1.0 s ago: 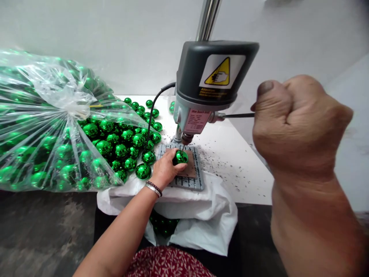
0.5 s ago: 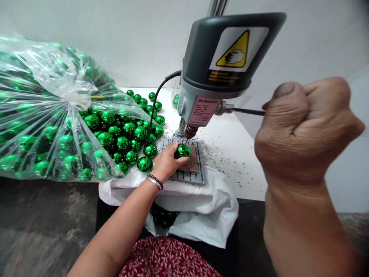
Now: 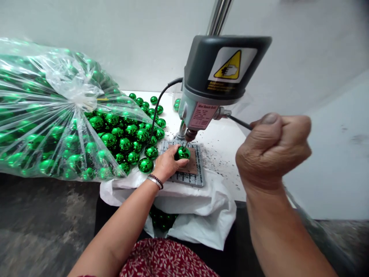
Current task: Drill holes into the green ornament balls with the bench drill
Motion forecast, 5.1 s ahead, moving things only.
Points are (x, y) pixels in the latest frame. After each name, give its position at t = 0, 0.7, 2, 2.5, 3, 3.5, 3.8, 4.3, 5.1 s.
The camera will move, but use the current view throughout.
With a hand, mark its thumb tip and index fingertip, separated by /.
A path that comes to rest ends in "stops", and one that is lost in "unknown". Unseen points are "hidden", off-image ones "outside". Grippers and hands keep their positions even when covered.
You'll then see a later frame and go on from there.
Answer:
drill feed lever with red knob: (243, 124) (248, 100) (249, 100) (249, 100) (244, 102) (253, 105) (254, 113) (250, 120) (243, 124)
green ornament ball: (146, 165) (146, 165) (154, 161) (173, 149) (178, 152) (182, 154) stops
left hand: (187, 161)/(182, 146) (185, 162)/(182, 151) (151, 153)/(156, 153) (179, 150)/(171, 141) (184, 157)/(180, 144) (185, 161)/(184, 146) stops
right hand: (269, 119)/(259, 129) (317, 22)/(265, 75) (303, 39)/(283, 66) (293, 39)/(299, 67) (296, 35)/(277, 58) (294, 60)/(298, 84) (303, 86)/(276, 105) (279, 114)/(259, 120) (262, 129)/(250, 131)

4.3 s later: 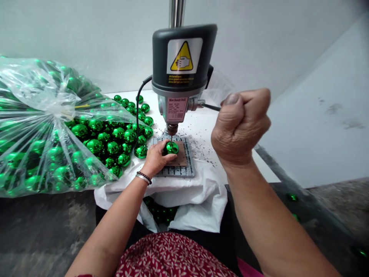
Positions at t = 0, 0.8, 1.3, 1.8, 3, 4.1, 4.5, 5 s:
drill feed lever with red knob: (214, 108) (213, 114) (216, 93) (216, 95) (215, 94) (208, 91) (207, 92) (214, 91)
green ornament ball: (171, 149) (172, 149) (167, 170) hidden hidden hidden hidden hidden
green ornament ball: (141, 152) (141, 152) (141, 152) (142, 150) (150, 154) (165, 145) (169, 148) (171, 148)
left hand: (174, 155)/(170, 142) (175, 156)/(171, 142) (168, 181)/(169, 161) (144, 153)/(138, 145) (154, 150)/(150, 146) (169, 146)/(162, 138) (173, 152)/(169, 141) (176, 155)/(172, 142)
right hand: (233, 99)/(223, 107) (226, 115)/(219, 118) (248, 41)/(229, 72) (252, 46)/(228, 75) (257, 46)/(231, 76) (236, 21)/(236, 52) (236, 20)/(230, 49) (242, 30)/(238, 63)

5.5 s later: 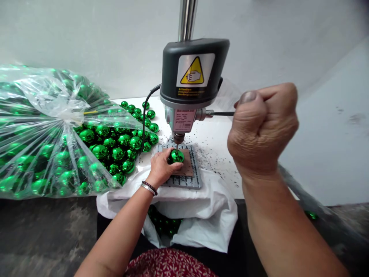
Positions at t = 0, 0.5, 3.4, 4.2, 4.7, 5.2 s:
drill feed lever with red knob: (226, 114) (224, 120) (229, 84) stops
green ornament ball: (176, 158) (177, 157) (181, 147) (177, 152) (181, 181) (157, 230)
left hand: (181, 164)/(176, 151) (181, 164)/(175, 150) (134, 151)/(139, 138) (133, 184)/(137, 181) (124, 184)/(131, 182) (127, 190)/(136, 187)
right hand: (256, 95)/(239, 111) (244, 116)/(234, 121) unknown

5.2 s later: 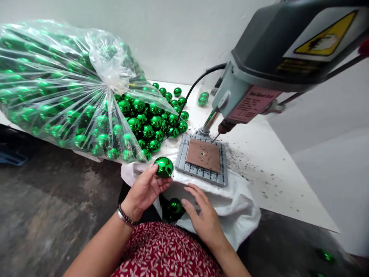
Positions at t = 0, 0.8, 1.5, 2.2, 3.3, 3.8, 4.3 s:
green ornament ball: (164, 168) (191, 174) (200, 146) (206, 149) stops
left hand: (160, 164)/(164, 165) (197, 182)/(191, 162) (208, 147)/(201, 141) (211, 157)/(205, 143) (185, 148)/(189, 137) (194, 151)/(204, 143) (207, 152)/(209, 140)
right hand: (184, 200)/(185, 190) (200, 190)/(200, 175) (225, 192)/(215, 187) (227, 192)/(215, 188) (212, 147)/(208, 141) unknown

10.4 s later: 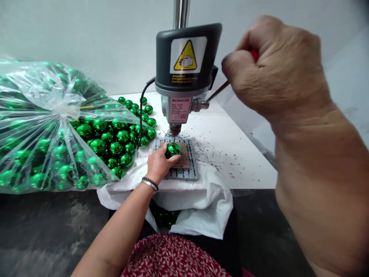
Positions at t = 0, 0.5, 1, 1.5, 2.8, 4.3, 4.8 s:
drill feed lever with red knob: (222, 88) (220, 104) (218, 112) (212, 125) (222, 89) (218, 90) (219, 93)
left hand: (178, 156)/(170, 145) (179, 156)/(170, 147) (179, 156)/(171, 147) (178, 156)/(171, 147) (127, 164)/(127, 156) (173, 151)/(167, 142) (176, 157)/(171, 143)
right hand: (235, 56)/(239, 62) (233, 88)/(229, 93) (222, 114)/(223, 115) (213, 134)/(215, 133) (239, 54)/(231, 63) (230, 53)/(231, 57) (230, 59)/(232, 63)

